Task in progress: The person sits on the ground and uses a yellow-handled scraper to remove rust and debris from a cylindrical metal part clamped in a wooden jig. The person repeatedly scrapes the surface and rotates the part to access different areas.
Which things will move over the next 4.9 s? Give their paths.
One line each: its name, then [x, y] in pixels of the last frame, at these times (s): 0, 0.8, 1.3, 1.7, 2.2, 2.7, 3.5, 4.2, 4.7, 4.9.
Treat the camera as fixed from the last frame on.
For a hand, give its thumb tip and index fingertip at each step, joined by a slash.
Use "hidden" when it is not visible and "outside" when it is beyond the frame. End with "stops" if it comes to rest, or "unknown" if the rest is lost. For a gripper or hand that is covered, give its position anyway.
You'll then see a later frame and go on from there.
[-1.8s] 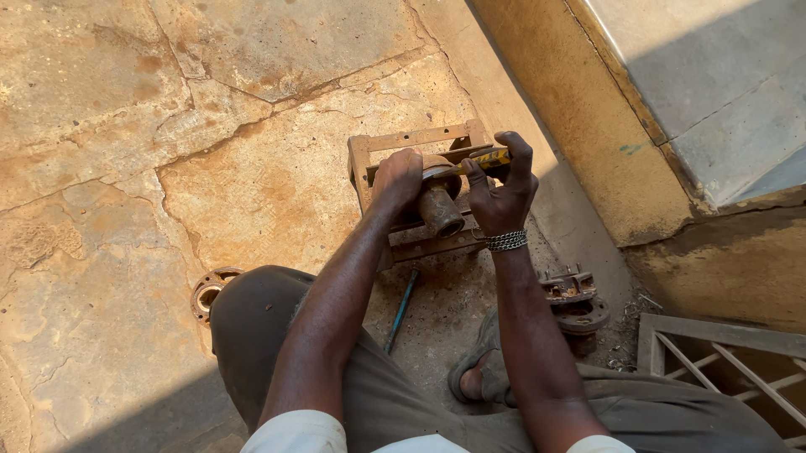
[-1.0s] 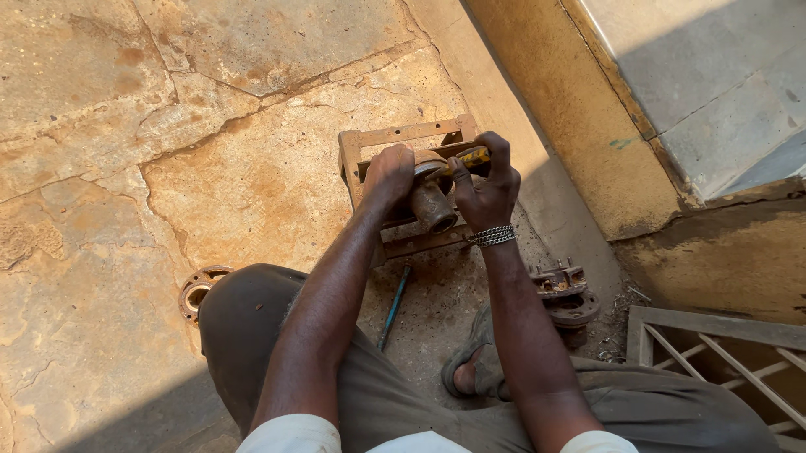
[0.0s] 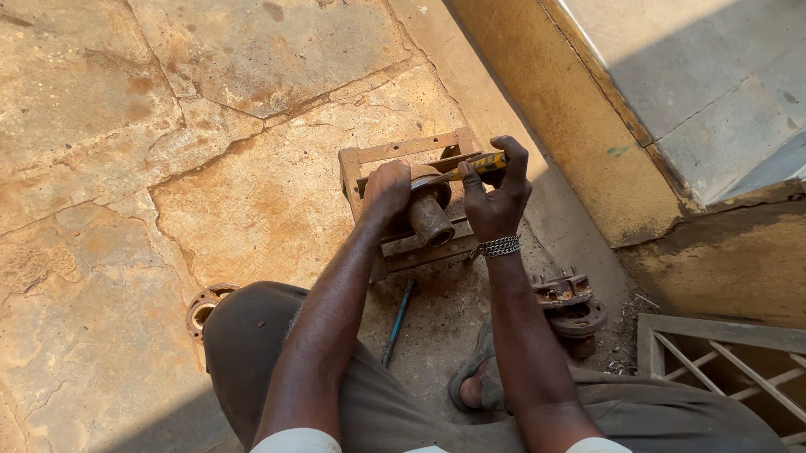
yellow-handled scraper: [476, 166] [470, 173] [456, 170] [431, 166] [434, 173] [434, 181] [442, 165] [480, 165] [479, 165] [462, 168]
left hand: [403, 163]/[401, 165] [394, 157]/[398, 173] [387, 155]/[391, 174] [384, 159]/[388, 179] [383, 160]/[388, 178] [395, 162]/[393, 174] [389, 157]/[395, 175] [373, 158]/[377, 181] [378, 158]/[382, 176] [379, 157]/[383, 175]
right hand: [455, 159]/[482, 139] [449, 166]/[474, 150] [443, 160]/[466, 144] [431, 171]/[446, 152] [435, 170]/[454, 156] [438, 178]/[459, 168] [444, 166]/[464, 145] [464, 157]/[489, 142] [464, 157]/[486, 143] [459, 160]/[478, 146]

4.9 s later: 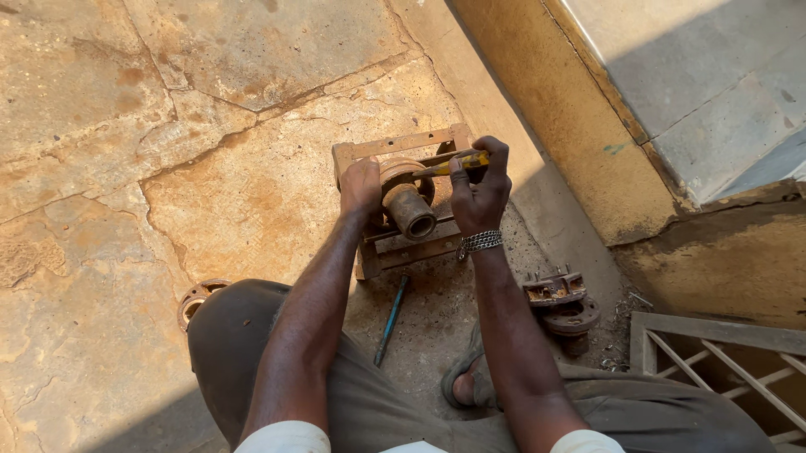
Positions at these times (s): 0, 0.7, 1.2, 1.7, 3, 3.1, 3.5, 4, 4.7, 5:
yellow-handled scraper: [456, 165] [432, 165] [429, 169] [435, 167] [406, 187] [427, 187] [428, 179] [451, 175] [474, 182] [472, 185]
rusty flanged cylindrical metal part: [403, 200] [405, 200] [415, 194] [416, 195] [408, 198] [418, 201] [420, 198] [411, 196] [410, 201] [411, 204]
left hand: [373, 154]/[378, 171] [380, 158]/[383, 173] [395, 152]/[392, 159] [397, 158]/[391, 154] [395, 151]/[402, 165] [396, 151]/[398, 156] [393, 151]/[400, 166] [386, 154]/[394, 149] [411, 152]/[407, 162] [416, 172]/[410, 152]
right hand: [453, 156]/[472, 142] [432, 169]/[446, 151] [429, 176]/[439, 163] [439, 170]/[454, 155] [419, 198]/[426, 187] [426, 192]/[434, 185] [443, 184]/[450, 174] [456, 173]/[482, 152] [476, 175]/[509, 153] [461, 184]/[513, 156]

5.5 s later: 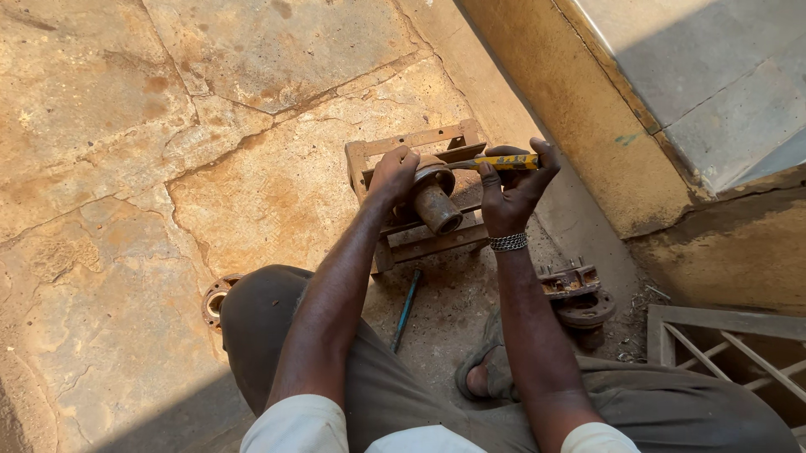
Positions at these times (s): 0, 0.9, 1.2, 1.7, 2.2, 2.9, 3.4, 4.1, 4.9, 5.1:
yellow-handled scraper: [499, 161] [459, 158] [461, 157] [434, 164] [425, 167] [463, 163] [452, 166] [469, 166] [453, 181] [475, 173]
rusty flanged cylindrical metal part: [428, 196] [430, 195] [430, 196] [417, 185] [413, 188] [421, 187] [419, 188] [421, 191] [415, 201] [422, 200]
left hand: [413, 153]/[414, 169] [414, 152]/[416, 168] [412, 154]/[425, 162] [391, 148]/[400, 166] [393, 148]/[401, 168] [389, 147]/[389, 173] [389, 147]/[392, 170] [389, 144]/[392, 171] [403, 154]/[398, 173] [413, 152]/[412, 174]
right hand: [479, 163]/[521, 140] [452, 162]/[473, 137] [456, 165]/[479, 139] [436, 171]/[450, 160] [426, 172]/[441, 159] [455, 162]/[479, 154] [443, 167]/[465, 159] [465, 157]/[486, 148] [452, 177]/[479, 161] [475, 172]/[507, 156]

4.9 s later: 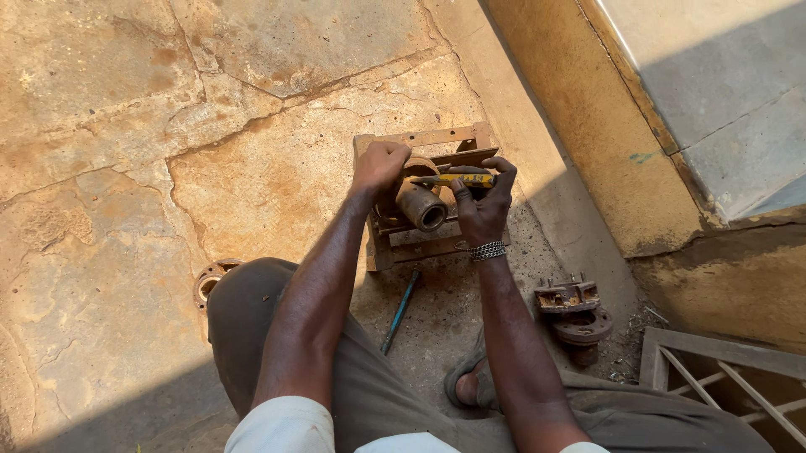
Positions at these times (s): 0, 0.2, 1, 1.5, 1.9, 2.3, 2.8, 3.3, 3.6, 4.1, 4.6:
yellow-handled scraper: [456, 180] [479, 173] [461, 169] [460, 168] [451, 163] [486, 158] [473, 160] [463, 161] [475, 164] [455, 166] [451, 172]
left hand: [406, 148]/[399, 168] [417, 147]/[414, 169] [427, 141]/[415, 166] [416, 136]/[407, 163] [413, 139]/[412, 163] [407, 135]/[404, 161] stops
right hand: [455, 176]/[485, 161] [480, 172]/[515, 157] [453, 162]/[471, 147] [453, 164]/[472, 151] [458, 162]/[479, 149] [477, 152]/[501, 140] [468, 152]/[490, 141] [463, 157]/[484, 143] [466, 156]/[488, 144] [448, 162]/[465, 149] [448, 167]/[465, 153]

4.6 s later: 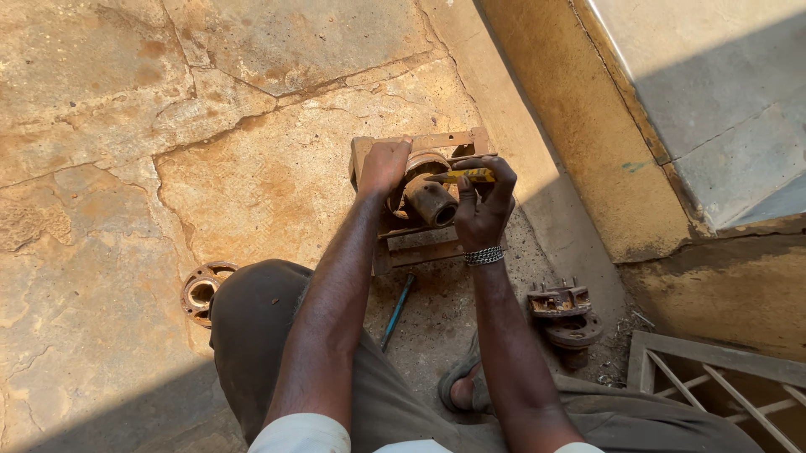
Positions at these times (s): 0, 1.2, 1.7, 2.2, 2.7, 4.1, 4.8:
yellow-handled scraper: [462, 176] [471, 188] [502, 177] [468, 179] [462, 173] stops
left hand: [408, 134]/[404, 164] [425, 141]/[410, 157] [418, 150]/[413, 151] [419, 147]/[412, 148] [418, 146]/[413, 151] stops
right hand: [458, 171]/[478, 159] [470, 189]/[500, 177] [512, 175]/[538, 168] [462, 172]/[488, 169] [465, 173]/[489, 168] [460, 172]/[477, 170] [463, 179]/[480, 177]

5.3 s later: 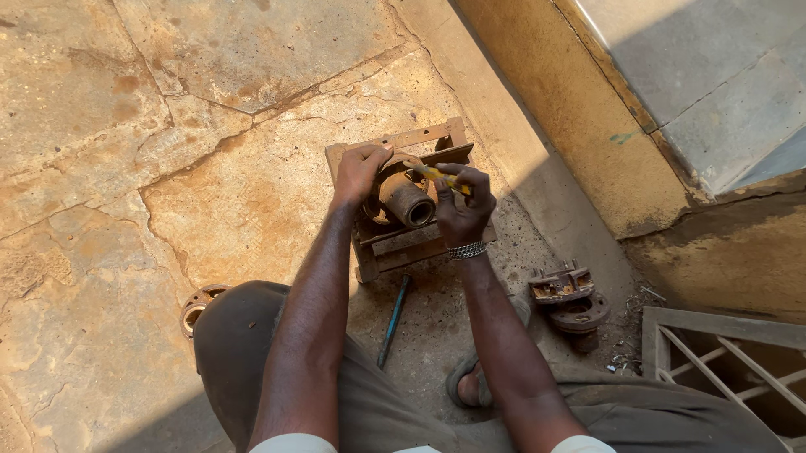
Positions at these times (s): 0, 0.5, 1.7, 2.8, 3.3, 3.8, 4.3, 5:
yellow-handled scraper: [441, 177] [446, 174] [418, 174] [450, 188] [446, 181] [442, 176] [442, 181] [437, 171]
right hand: [446, 174]/[465, 176] [434, 175]/[451, 175] [419, 173]/[433, 170] [449, 183]/[477, 176] [449, 175]/[457, 169] [430, 168]/[447, 159] [439, 174]/[455, 164] [443, 170]/[466, 156]

